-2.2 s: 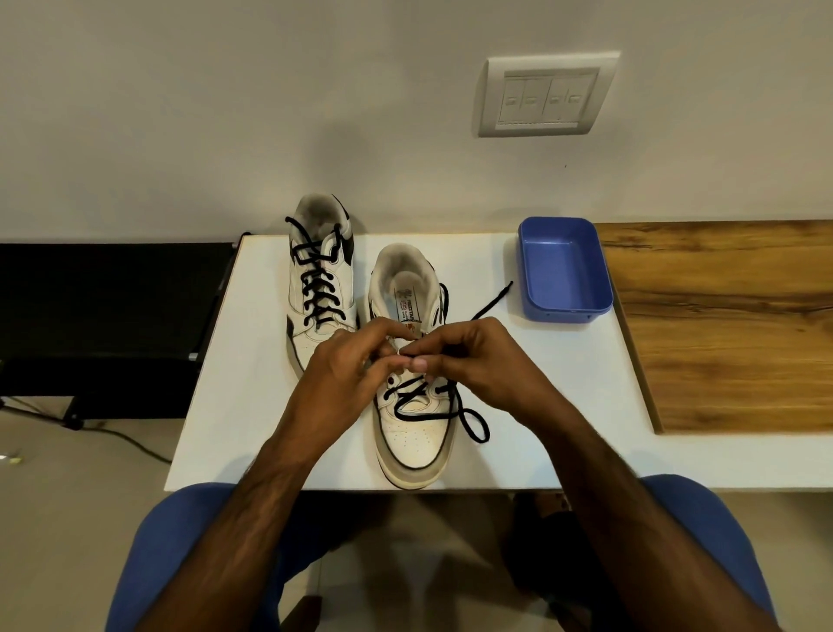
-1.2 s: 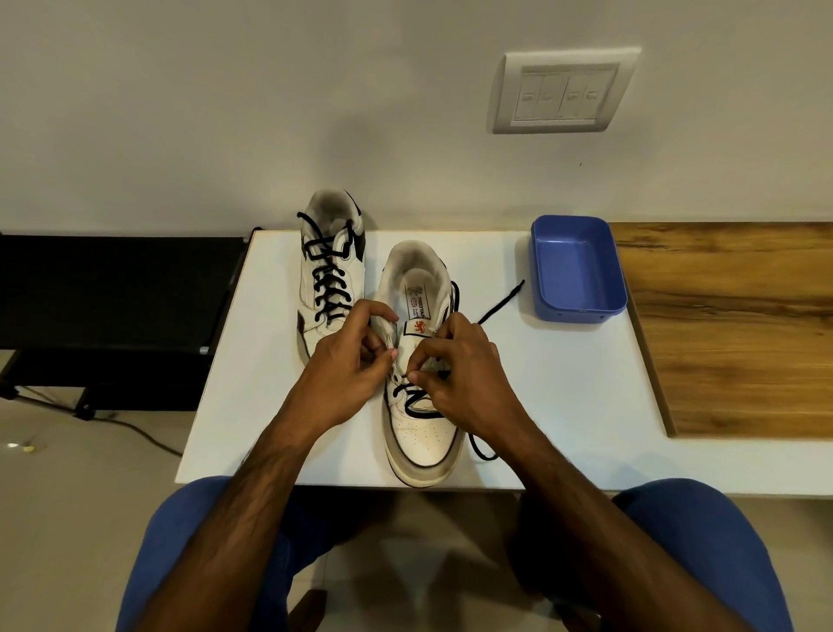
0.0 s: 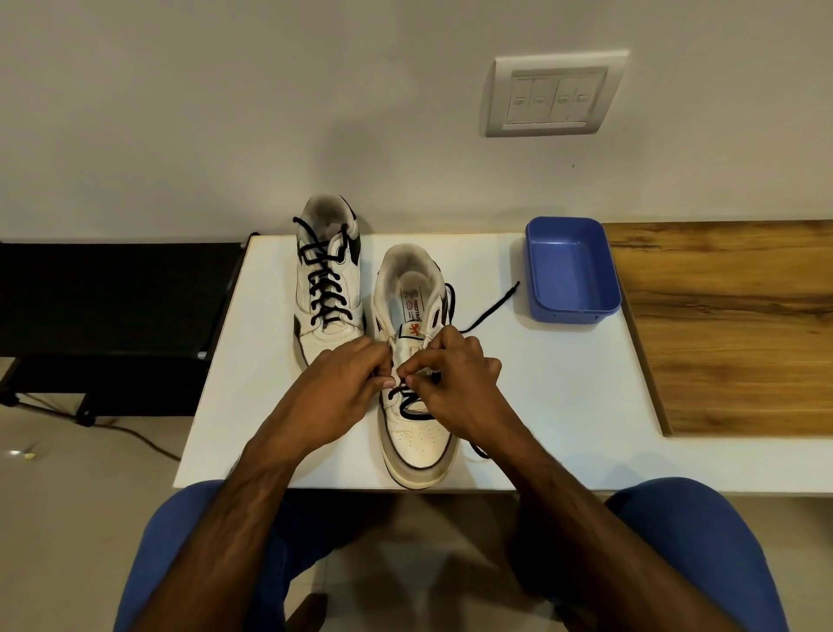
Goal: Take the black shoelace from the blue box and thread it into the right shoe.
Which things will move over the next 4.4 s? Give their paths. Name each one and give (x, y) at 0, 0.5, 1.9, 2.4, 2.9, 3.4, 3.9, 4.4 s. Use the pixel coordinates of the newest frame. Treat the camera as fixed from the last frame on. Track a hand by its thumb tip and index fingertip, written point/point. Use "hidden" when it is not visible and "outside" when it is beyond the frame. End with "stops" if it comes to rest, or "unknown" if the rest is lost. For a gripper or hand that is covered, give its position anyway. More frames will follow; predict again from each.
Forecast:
white sneaker: (414, 367) (414, 366) (414, 367) (414, 366) (414, 366) (415, 366) (440, 374) (443, 374)
black shoelace: (410, 395) (421, 391) (409, 381) (404, 379) (399, 385) (405, 377) (426, 390) (434, 392)
left hand: (392, 378)/(381, 381) (377, 366)/(367, 371) (353, 331)/(344, 348) (283, 307)/(295, 324) (368, 349)/(356, 355) (372, 368)/(363, 377) (355, 349)/(352, 361) (342, 327)/(330, 310)
right hand: (408, 372)/(396, 369) (435, 354)/(414, 340) (434, 353)/(419, 346) (436, 353)/(421, 346) (435, 354)/(420, 346) (446, 353)/(431, 348) (464, 359)/(445, 354) (495, 331)/(502, 331)

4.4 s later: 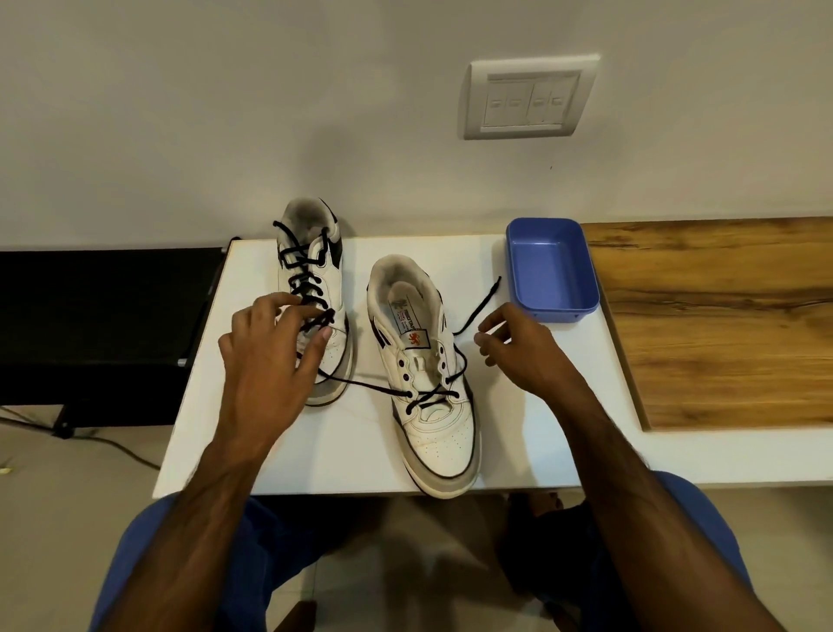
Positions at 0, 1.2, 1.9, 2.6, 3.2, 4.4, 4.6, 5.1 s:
black shoelace: (416, 394) (444, 392) (431, 390) (440, 393) (432, 393) (410, 399) stops
left hand: (322, 331)/(310, 314) (420, 326)/(450, 358) (373, 316)/(395, 324) (438, 356)/(448, 336) (410, 354)/(388, 316) (389, 358)/(381, 316) (392, 359)/(374, 310) (397, 376)/(389, 384)
right hand: (476, 331)/(483, 331) (464, 317)/(448, 320) (468, 378)/(456, 374) (512, 263)/(488, 249) (430, 362)/(424, 357) (405, 373)/(399, 374) (399, 377)/(396, 371) (396, 381)/(405, 352)

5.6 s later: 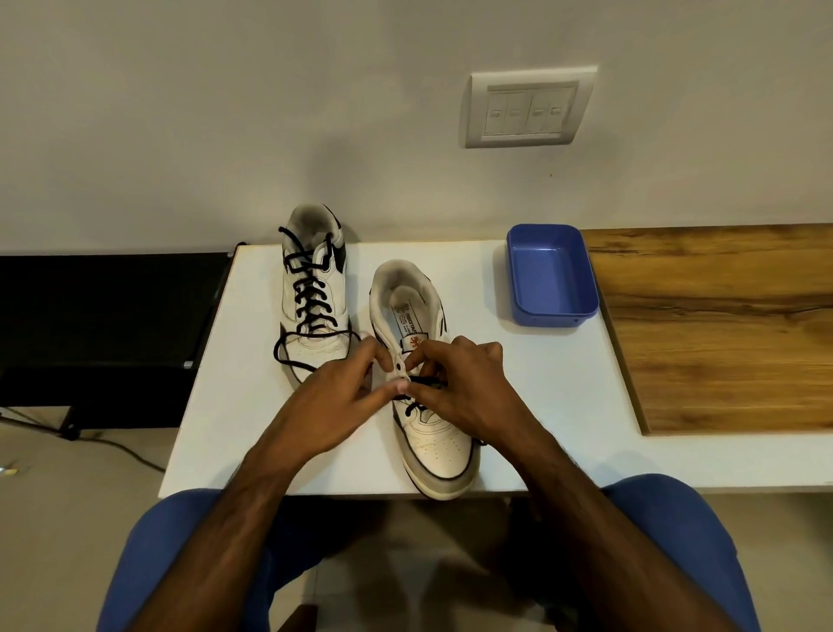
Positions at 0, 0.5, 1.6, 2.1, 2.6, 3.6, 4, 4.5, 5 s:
black shoelace: (416, 397) (378, 375) (407, 395) (407, 394) (400, 380) (346, 355) (360, 378) (381, 375) (400, 379)
left hand: (406, 381)/(385, 379) (315, 313)/(318, 333) (403, 391)/(389, 381) (381, 353)/(376, 356) (359, 337)/(359, 347) (301, 356)/(326, 325) (341, 395)/(367, 382) (359, 427)/(359, 414) (363, 361)/(370, 354)
right hand: (400, 379)/(405, 362) (404, 379)/(408, 363) (402, 378)/(411, 366) (419, 384)/(412, 366) (442, 361)/(421, 360) (383, 393)/(380, 390) (389, 381)/(385, 381) (412, 374)/(407, 374) (442, 336)/(435, 335)

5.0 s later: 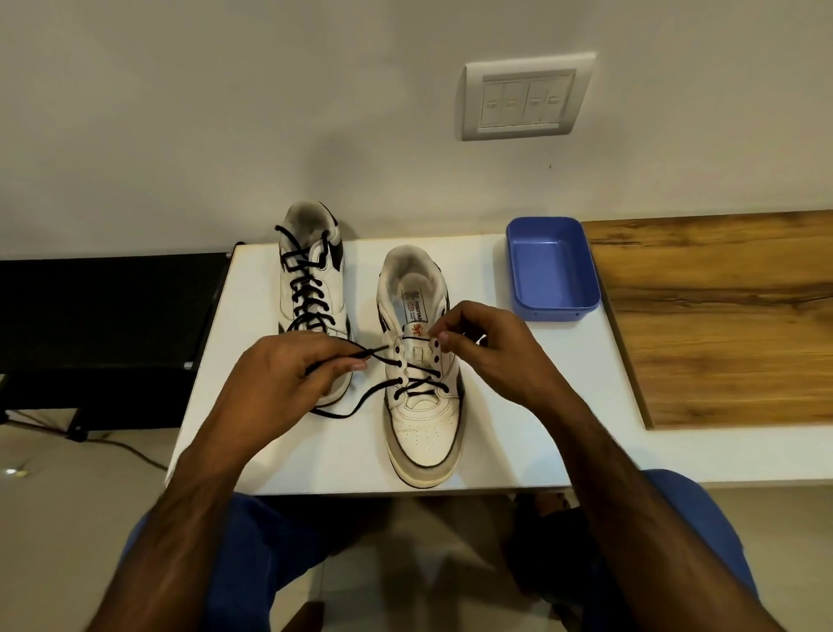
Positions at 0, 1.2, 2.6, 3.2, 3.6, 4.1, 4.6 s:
black shoelace: (397, 377) (419, 377) (423, 373) stops
left hand: (359, 359)/(366, 352) (409, 353)/(410, 346) (409, 332)/(409, 318) stops
right hand: (440, 333)/(432, 331) (431, 320)/(450, 339) (464, 346)/(465, 343) (439, 363)/(448, 355) (510, 283)/(508, 289) (453, 338)/(460, 340) (436, 362)/(450, 354)

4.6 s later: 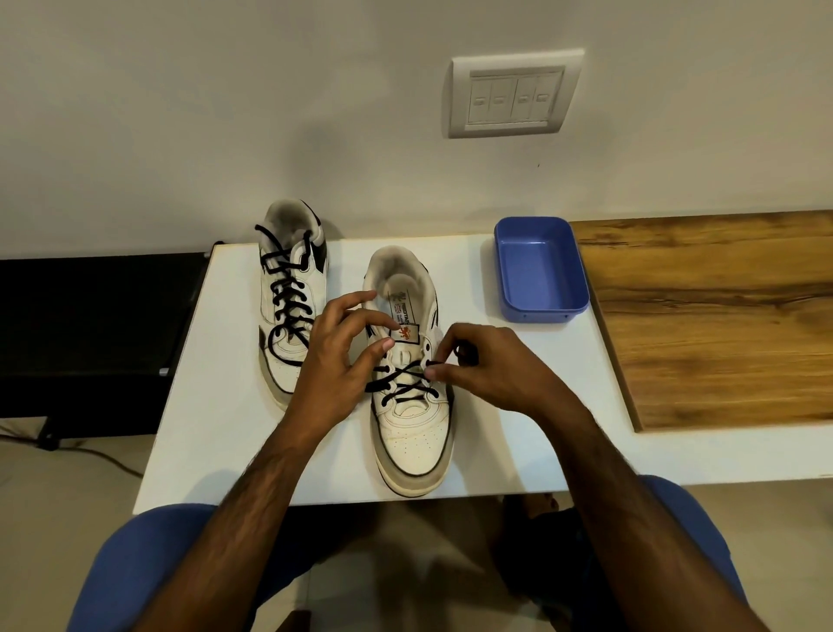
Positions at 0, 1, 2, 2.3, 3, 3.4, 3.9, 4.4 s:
black shoelace: (411, 379) (412, 379) (415, 386) (417, 387) (404, 395) (414, 380) (418, 369) (413, 380)
left hand: (389, 339)/(395, 326) (378, 370)/(363, 380) (365, 373)/(360, 386) (377, 375)/(366, 387) (369, 336)/(370, 352) (337, 347)/(337, 363) (228, 334)/(234, 327) (177, 297)/(165, 285)
right hand: (423, 368)/(437, 359) (475, 306)/(456, 325) (483, 303)/(479, 333) (495, 303)/(488, 334) (380, 359)/(376, 332) (443, 316)/(440, 342) (463, 307)/(462, 335) (433, 371)/(436, 387)

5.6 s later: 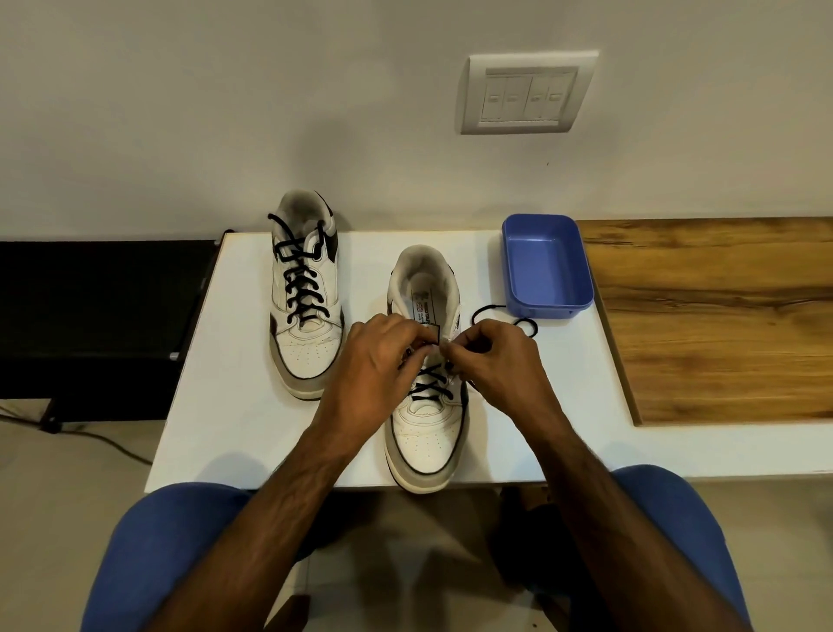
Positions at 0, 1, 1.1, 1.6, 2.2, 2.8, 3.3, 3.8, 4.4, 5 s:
black shoelace: (432, 378) (439, 379) (440, 379) (441, 377) (452, 367) (431, 377) (433, 374) (454, 363) (471, 342) (463, 356)
left hand: (428, 350)/(429, 336) (432, 352)/(432, 343) (432, 351)/(431, 343) (433, 351)/(434, 331) (430, 350)/(447, 320) (395, 337)/(442, 319) (418, 332)/(446, 316) (413, 335)/(448, 325) (457, 386)/(453, 377) (439, 351)/(448, 347)
right hand: (445, 340)/(455, 348) (450, 346)/(456, 344) (452, 350)/(454, 346) (448, 351)/(455, 349) (547, 287)/(540, 292) (457, 338)/(457, 339) (445, 352)/(461, 344) (520, 310)/(509, 316) (500, 311)/(519, 272) (465, 349)/(467, 378)

